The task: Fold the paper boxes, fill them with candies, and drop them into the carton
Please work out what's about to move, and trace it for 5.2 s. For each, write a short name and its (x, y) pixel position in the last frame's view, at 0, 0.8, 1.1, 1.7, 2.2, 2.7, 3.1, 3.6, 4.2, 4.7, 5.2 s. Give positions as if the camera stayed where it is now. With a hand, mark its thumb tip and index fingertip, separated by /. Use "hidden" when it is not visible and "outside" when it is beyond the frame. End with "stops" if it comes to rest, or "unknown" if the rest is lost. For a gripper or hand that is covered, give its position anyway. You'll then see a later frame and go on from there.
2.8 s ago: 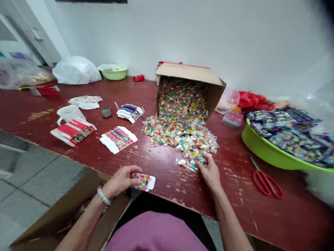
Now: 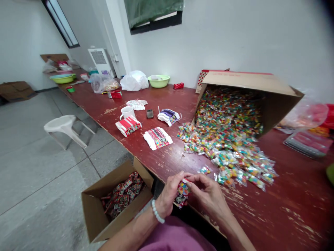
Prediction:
colorful small paper box: (182, 193) (177, 191) (173, 188) hidden hidden hidden hidden hidden hidden hidden hidden
colorful small paper box: hidden hidden hidden hidden hidden (171, 152) (175, 158) (180, 191) (178, 186) (183, 179) (181, 190)
left hand: (184, 172)/(194, 177) (180, 174)/(187, 173) (175, 169)/(179, 169) (153, 150)/(152, 144) (161, 144)/(156, 138) (166, 158)/(164, 151) (169, 160)/(165, 161) (180, 199)/(192, 195) (189, 192)/(190, 184) (186, 179)/(176, 160) (184, 178)/(185, 171)
right hand: (187, 181)/(186, 183) (179, 193)/(179, 180) (171, 197)/(170, 171) (203, 171)/(209, 162) (200, 171)/(205, 163) (197, 172)/(198, 163) (180, 162)/(183, 153) (187, 167)/(185, 166) (185, 179)/(179, 173) (189, 171)/(188, 164) (189, 173)/(187, 177)

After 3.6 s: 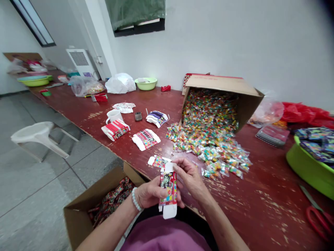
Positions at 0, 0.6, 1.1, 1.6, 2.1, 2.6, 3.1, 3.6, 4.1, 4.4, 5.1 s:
colorful small paper box: (168, 188) (166, 184) (172, 177) (170, 188) (168, 191) (167, 189) (166, 193) (168, 195) (165, 191) (167, 190) (168, 190)
left hand: (168, 195)/(180, 191) (177, 188)/(178, 181) (174, 176)/(164, 159) (173, 175)/(173, 169) (171, 177)/(174, 177) (168, 177)/(168, 168) (168, 180)/(168, 180) (169, 179)/(166, 177) (164, 171)/(175, 181) (166, 171)/(176, 188) (171, 174)/(177, 176)
right hand: (174, 165)/(173, 164) (172, 176)/(167, 172) (176, 169)/(176, 163) (177, 171)/(176, 175) (175, 175)/(176, 167) (176, 175)/(180, 170) (174, 180)/(173, 184) (172, 177)/(171, 171) (173, 178)/(171, 181) (170, 175)/(172, 179) (173, 180)/(171, 180)

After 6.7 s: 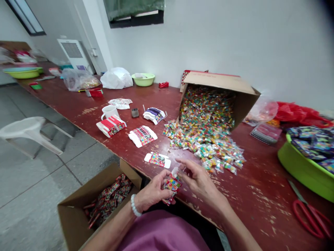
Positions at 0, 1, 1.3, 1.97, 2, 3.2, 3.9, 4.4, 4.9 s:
colorful small paper box: (171, 188) (163, 184) (165, 185) (165, 187) (164, 187) (157, 185) hidden hidden hidden
colorful small paper box: (158, 160) (158, 160) (158, 160) (158, 160) (158, 160) (158, 160) (162, 160) (159, 168) (157, 185)
left hand: (177, 195)/(177, 181) (164, 169)/(172, 174) (167, 167)/(175, 174) (167, 168)/(175, 175) (167, 169)/(175, 175) (159, 169)/(166, 170) (160, 162)/(162, 153) (164, 171)/(165, 169) (165, 199)/(165, 196)
right hand: (180, 171)/(175, 163) (172, 174)/(169, 175) (173, 172)/(171, 173) (169, 175)/(167, 175) (169, 175)/(167, 175) (156, 198)/(155, 171) (168, 170)/(168, 159) (167, 168)/(168, 162) (165, 184)/(164, 182)

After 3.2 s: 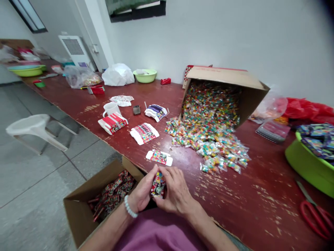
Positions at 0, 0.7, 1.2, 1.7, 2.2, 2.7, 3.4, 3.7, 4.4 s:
colorful small paper box: (159, 158) (163, 158) (160, 166) (158, 184) (158, 180) (166, 172) (170, 179) (169, 183) (166, 184)
left hand: (160, 167)/(167, 169) (162, 160)/(164, 151) (166, 170)/(166, 167) (166, 197)/(167, 194) (170, 191)/(166, 192) (173, 179)/(172, 175) (172, 177)/(168, 165) (172, 174)/(171, 171) (165, 164)/(178, 171)
right hand: (157, 196)/(157, 169) (170, 168)/(170, 157) (169, 166)/(170, 160) (166, 183)/(166, 180) (166, 180)/(163, 172) (172, 168)/(169, 169) (176, 169)/(174, 166) (175, 170)/(177, 165) (173, 173)/(174, 176)

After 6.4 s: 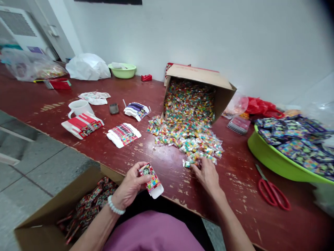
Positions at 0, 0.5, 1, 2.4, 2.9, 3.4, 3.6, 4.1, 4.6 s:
colorful small paper box: (150, 178) (148, 178) (146, 184) (146, 183) (147, 186) (148, 187) (148, 187) (144, 186) hidden
clear packet of colorful candies: (188, 163) (184, 164) (175, 157) hidden hidden hidden hidden hidden hidden
left hand: (155, 175)/(150, 165) (149, 178)/(145, 167) (149, 184)/(151, 174) (146, 165)/(153, 166) (148, 167)/(156, 167) (147, 166)/(160, 167) (146, 166)/(160, 171) (146, 167)/(149, 170) (105, 176)/(107, 173)
right hand: (194, 162)/(197, 159) (191, 160)/(189, 159) (175, 157)/(174, 154) (156, 175)/(154, 172) (152, 174)/(152, 167) (152, 175)/(150, 175) (150, 171)/(151, 174) (143, 205)/(145, 169) (139, 190)/(142, 164)

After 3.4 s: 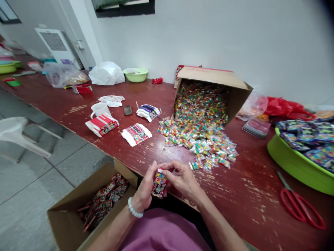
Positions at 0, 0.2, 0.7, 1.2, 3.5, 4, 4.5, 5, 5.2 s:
colorful small paper box: hidden hidden hidden hidden (159, 180) (164, 176) (164, 187) (160, 186) (161, 188)
left hand: (158, 163)/(171, 166) (157, 163)/(171, 170) (157, 164)/(160, 168) (121, 170)/(122, 168) (172, 181)/(170, 181) (165, 175)/(161, 160) (167, 175)/(168, 175) (161, 168)/(170, 172) (160, 167)/(171, 172)
right hand: (162, 172)/(161, 172) (161, 168)/(161, 171) (154, 200)/(157, 166) (150, 185)/(153, 162) (166, 171)/(161, 172) (171, 168)/(171, 162) (171, 172)/(171, 165) (167, 175)/(165, 178) (165, 174)/(165, 177)

